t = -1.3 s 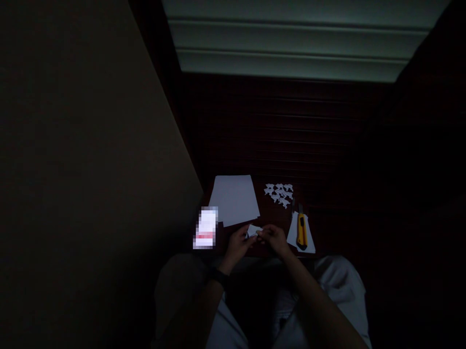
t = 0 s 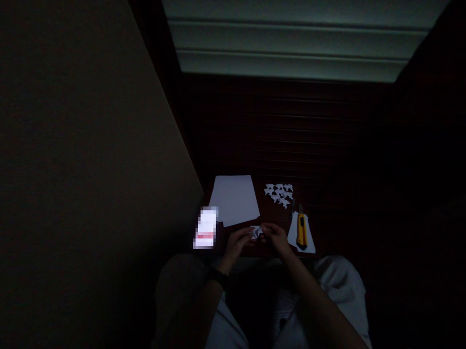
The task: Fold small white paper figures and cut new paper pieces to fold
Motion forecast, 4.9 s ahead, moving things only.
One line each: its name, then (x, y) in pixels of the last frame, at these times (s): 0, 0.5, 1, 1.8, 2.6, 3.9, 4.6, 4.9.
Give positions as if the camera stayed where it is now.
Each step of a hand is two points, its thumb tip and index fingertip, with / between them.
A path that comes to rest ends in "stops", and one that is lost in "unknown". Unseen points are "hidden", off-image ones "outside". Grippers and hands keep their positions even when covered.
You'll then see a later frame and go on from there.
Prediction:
right hand: (264, 228)/(262, 226) (261, 234)/(259, 227) (262, 231)/(262, 230) (259, 235)/(261, 228) (261, 234)/(261, 226) (262, 234)/(261, 233) (260, 237)/(259, 233) (259, 239)/(256, 236)

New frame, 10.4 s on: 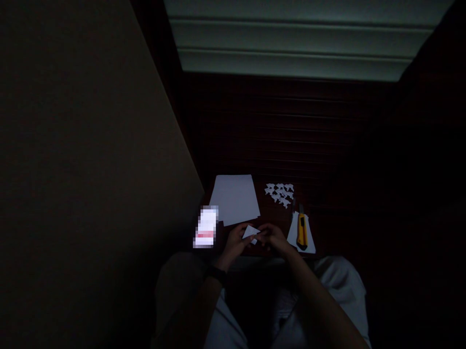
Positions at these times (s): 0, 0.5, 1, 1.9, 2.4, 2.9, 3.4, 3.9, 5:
left hand: (254, 236)/(252, 226) (254, 236)/(252, 230) (254, 237)/(253, 232) (253, 234)/(252, 231) (254, 235)/(254, 233) (254, 235)/(254, 234) (255, 236)/(256, 235) (256, 238)/(257, 236) (256, 239)/(254, 230)

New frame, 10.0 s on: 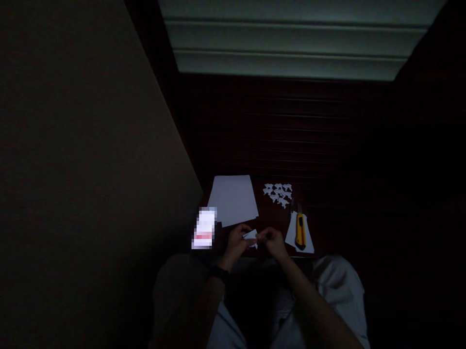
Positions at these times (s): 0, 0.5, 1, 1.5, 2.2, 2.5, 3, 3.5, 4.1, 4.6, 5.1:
left hand: (256, 240)/(252, 231) (256, 242)/(252, 233) (255, 240)/(251, 234) (254, 236)/(254, 235) (253, 235)/(251, 229) (253, 235)/(251, 229) (251, 233)/(252, 233) (254, 236)/(254, 234) (255, 236)/(254, 235) (256, 243)/(254, 245) (258, 241)/(255, 231)
right hand: (260, 235)/(261, 237) (258, 236)/(260, 237) (259, 237)/(260, 230) (258, 237)/(262, 229) (258, 239)/(259, 227) (257, 238)/(260, 227) (255, 240)/(258, 228) (257, 235)/(261, 226) (258, 235)/(261, 225) (259, 239)/(256, 229) (262, 232)/(261, 229)

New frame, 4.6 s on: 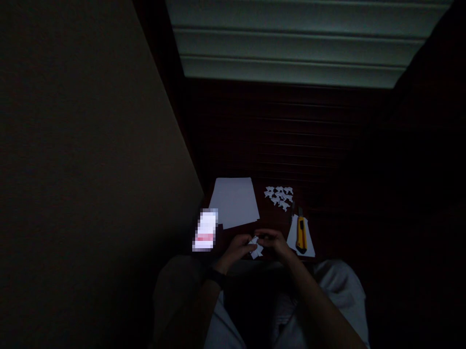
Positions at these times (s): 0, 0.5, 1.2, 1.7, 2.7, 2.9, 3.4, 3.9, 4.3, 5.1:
small folded white paper figure: (256, 247) (257, 239) (253, 242) stops
left hand: (257, 246)/(254, 248) (259, 244)/(256, 234) (252, 238)/(252, 229) (255, 243)/(254, 229) (254, 241)/(253, 229) (253, 237)/(253, 229) (254, 242)/(252, 230) (256, 243)/(253, 233) (257, 242)/(254, 239) (256, 239)/(253, 239)

